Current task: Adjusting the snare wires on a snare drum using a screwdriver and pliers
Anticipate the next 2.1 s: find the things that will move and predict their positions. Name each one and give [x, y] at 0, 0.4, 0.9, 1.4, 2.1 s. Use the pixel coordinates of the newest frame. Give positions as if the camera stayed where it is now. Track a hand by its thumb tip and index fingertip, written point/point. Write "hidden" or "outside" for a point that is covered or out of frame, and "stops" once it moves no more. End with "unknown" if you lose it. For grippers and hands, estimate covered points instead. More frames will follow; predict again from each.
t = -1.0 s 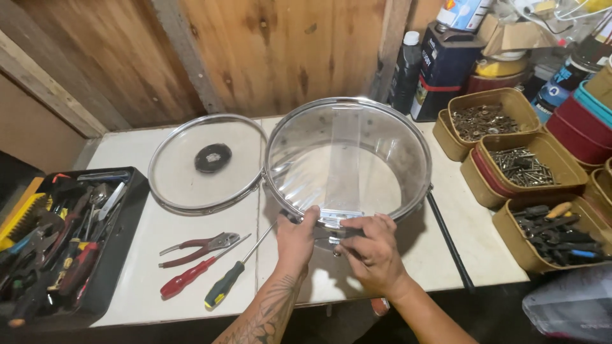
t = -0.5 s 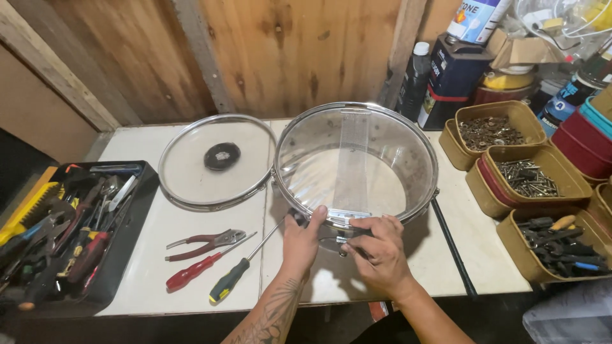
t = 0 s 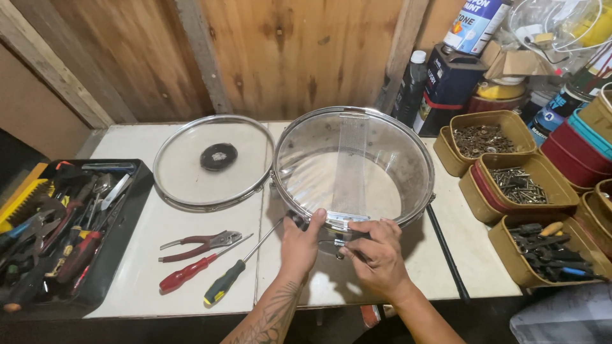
green and yellow screwdriver: [231, 275] [231, 275] [231, 275] [231, 264] [190, 253]
red-handled screwdriver: [197, 269] [197, 269] [197, 269] [197, 269] [158, 264]
red-handled pliers: [206, 244] [206, 244] [206, 244] [206, 244] [199, 232]
left hand: [323, 209]/[286, 215] [325, 208]/[284, 217] [273, 224]/[261, 215] [235, 275]/[239, 258] [181, 266]/[184, 252]
right hand: [342, 250]/[346, 249] [341, 256]/[349, 251] [385, 261]/[393, 238] [386, 273]/[384, 267] [376, 275]/[373, 271]

